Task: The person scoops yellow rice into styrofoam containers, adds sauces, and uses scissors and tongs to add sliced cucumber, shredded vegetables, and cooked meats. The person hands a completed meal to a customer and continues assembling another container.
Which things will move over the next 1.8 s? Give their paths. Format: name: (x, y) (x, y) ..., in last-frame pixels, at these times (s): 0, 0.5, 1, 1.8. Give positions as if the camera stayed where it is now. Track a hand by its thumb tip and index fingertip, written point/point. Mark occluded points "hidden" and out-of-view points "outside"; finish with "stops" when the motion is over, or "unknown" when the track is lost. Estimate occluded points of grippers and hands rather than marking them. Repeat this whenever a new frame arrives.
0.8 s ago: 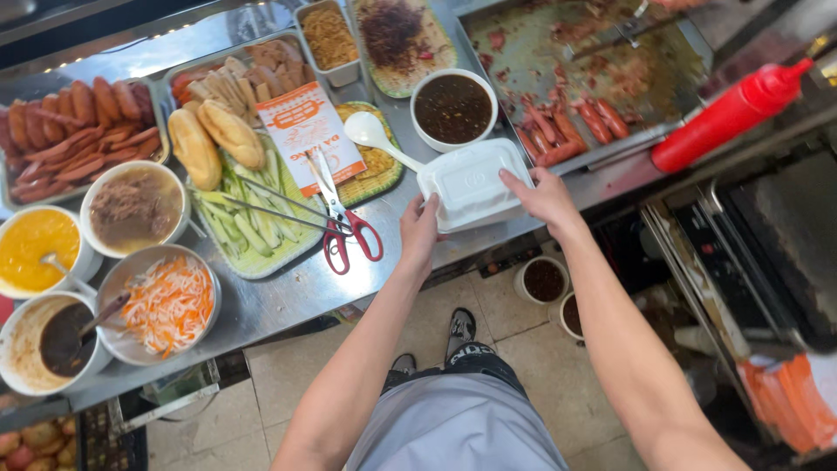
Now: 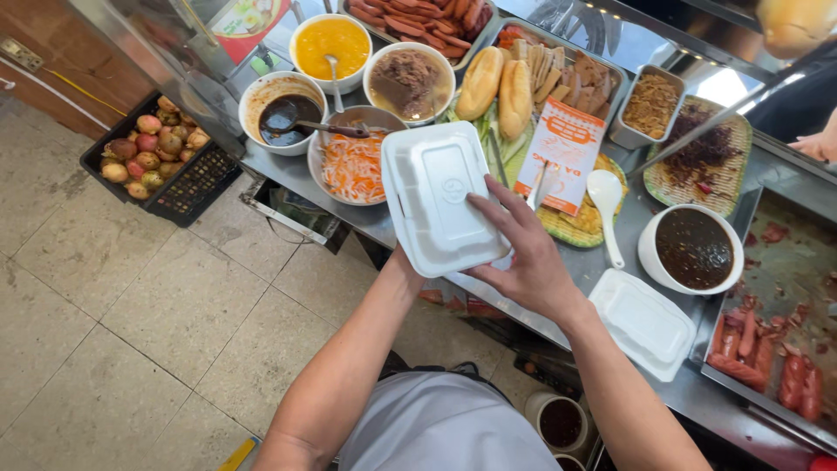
white styrofoam clamshell container of yellow rice: (445, 198) (383, 100) (278, 98) (289, 82)
metal pâté spoon: (431, 131) (431, 131) (431, 131) (452, 127)
left hand: (411, 175)/(457, 161) (267, 124)/(324, 103) (236, 119)/(285, 111) (240, 108)/(286, 97)
right hand: (472, 275)/(485, 198) (435, 140)/(414, 141) (412, 144)/(432, 113) (460, 103)/(448, 110)

